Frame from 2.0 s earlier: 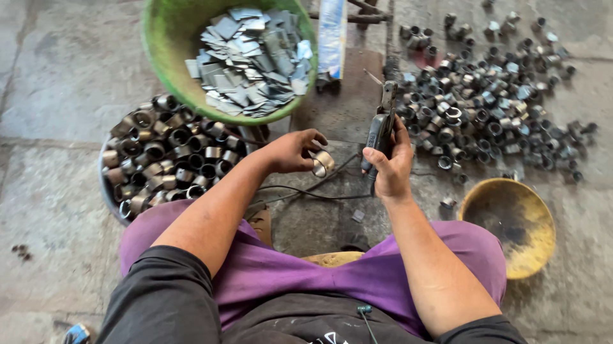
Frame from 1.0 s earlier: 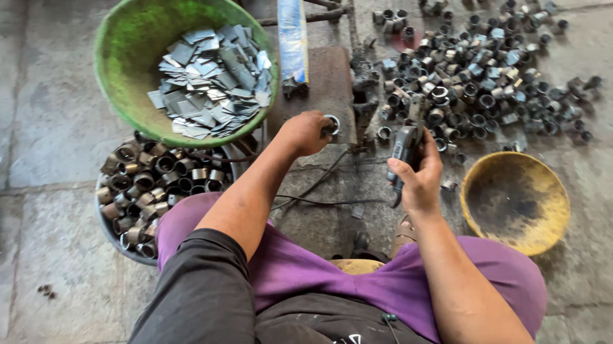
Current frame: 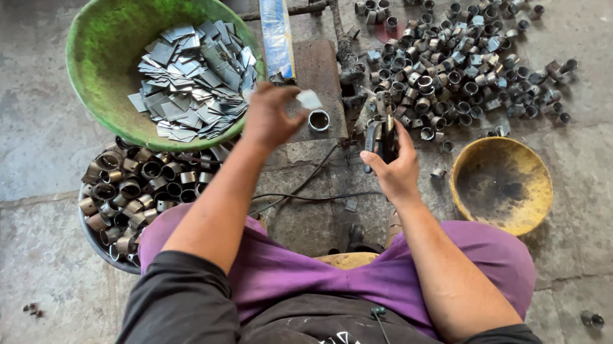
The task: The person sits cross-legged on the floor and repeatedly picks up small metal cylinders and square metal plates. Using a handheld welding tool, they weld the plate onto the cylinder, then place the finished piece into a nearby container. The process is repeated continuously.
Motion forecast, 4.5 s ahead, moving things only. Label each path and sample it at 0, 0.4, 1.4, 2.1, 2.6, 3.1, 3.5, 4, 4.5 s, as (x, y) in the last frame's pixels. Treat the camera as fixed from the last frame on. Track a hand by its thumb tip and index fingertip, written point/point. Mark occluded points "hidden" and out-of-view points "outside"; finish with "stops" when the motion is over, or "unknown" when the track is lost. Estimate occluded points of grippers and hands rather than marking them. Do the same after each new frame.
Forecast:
small square metal plate: (308, 99) (323, 120) (321, 117) (321, 117) (321, 117) (321, 117) (322, 117) stops
black welding electrode holder with cable: (382, 136) (381, 144) (362, 144) (357, 145) (356, 145) (360, 140) (364, 136) (329, 159) (330, 159)
left hand: (304, 114)/(298, 97) (317, 132)/(313, 109) (319, 130)/(313, 125) (320, 133)/(313, 126) (319, 134)/(312, 125) (317, 132)/(312, 120) (314, 131)/(314, 123) (288, 90)/(286, 78) (286, 91)/(284, 77)
right hand: (364, 155)/(387, 120) (363, 162)/(391, 129) (347, 170)/(369, 133) (343, 173)/(364, 136) (342, 172)/(363, 135) (343, 172)/(364, 133) (361, 155)/(373, 126) (334, 177)/(335, 152) (334, 175)/(335, 150)

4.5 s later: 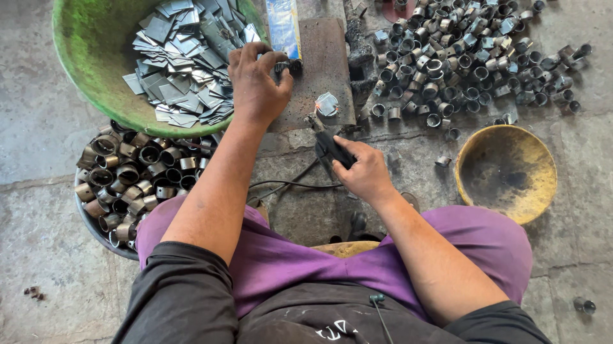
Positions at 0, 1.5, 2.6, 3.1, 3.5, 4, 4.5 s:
short metal cylinder: (327, 108) (327, 108) (327, 108) (327, 108) (333, 106) (361, 157) hidden
small square metal plate: (327, 103) (327, 103) (327, 103) (327, 103) (330, 103) (357, 156) hidden
black welding electrode holder with cable: (330, 145) (362, 134) (397, 121) (407, 121) (414, 117) (434, 114) (441, 110)
left hand: (285, 74)/(283, 59) (288, 71)/(286, 58) (309, 98)/(307, 70) (322, 117)/(338, 78) (327, 117)/(334, 79) (353, 164)/(365, 141) (337, 127)/(342, 97)
right hand: (334, 163)/(336, 137) (343, 164)/(370, 124) (375, 131)/(406, 105) (386, 135)/(413, 111) (393, 134)/(420, 111) (422, 130)/(440, 108) (439, 115)/(438, 113)

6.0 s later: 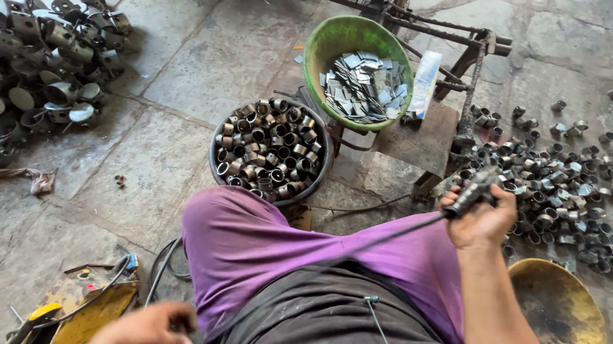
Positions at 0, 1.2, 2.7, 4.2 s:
black welding electrode holder with cable: (471, 193) hidden (523, 276) (523, 276)
grey basin of metal cylinders: (270, 151) (281, 162) (268, 161) (280, 168)
left hand: (185, 336)/(193, 319) (233, 145)/(214, 146) (196, 151)/(191, 141) (223, 173)/(223, 202)
right hand: (495, 187)/(472, 180) (350, 187)/(353, 185) (354, 173)/(356, 169) (340, 181)/(347, 179)

